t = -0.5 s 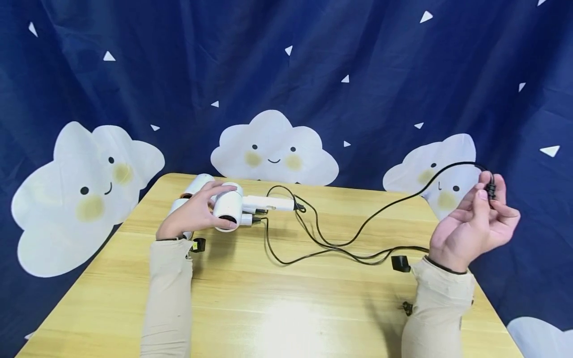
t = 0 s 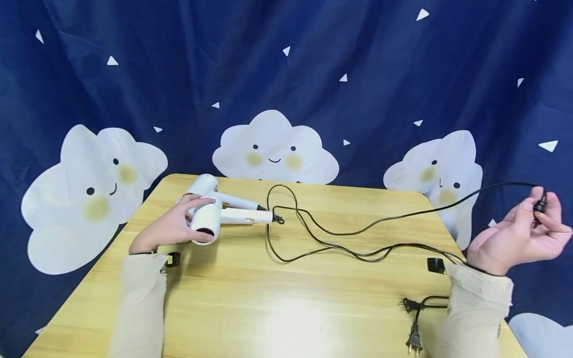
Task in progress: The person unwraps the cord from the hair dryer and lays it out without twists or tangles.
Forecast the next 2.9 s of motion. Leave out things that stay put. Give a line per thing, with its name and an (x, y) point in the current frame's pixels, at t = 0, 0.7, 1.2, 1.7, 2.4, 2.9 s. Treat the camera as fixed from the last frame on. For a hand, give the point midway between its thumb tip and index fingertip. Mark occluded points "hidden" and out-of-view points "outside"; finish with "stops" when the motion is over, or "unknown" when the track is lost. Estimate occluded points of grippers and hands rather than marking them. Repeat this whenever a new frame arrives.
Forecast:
white hair dryer: (215, 219) (171, 251) (171, 257) (166, 257) (168, 256) (171, 254)
black power plug with cord: (541, 205) (532, 238) (528, 257) (500, 280) (467, 307) hidden
left hand: (211, 220) (167, 252) (164, 261) (159, 261) (159, 260) (162, 255)
right hand: (536, 210) (565, 231) (526, 252) unknown

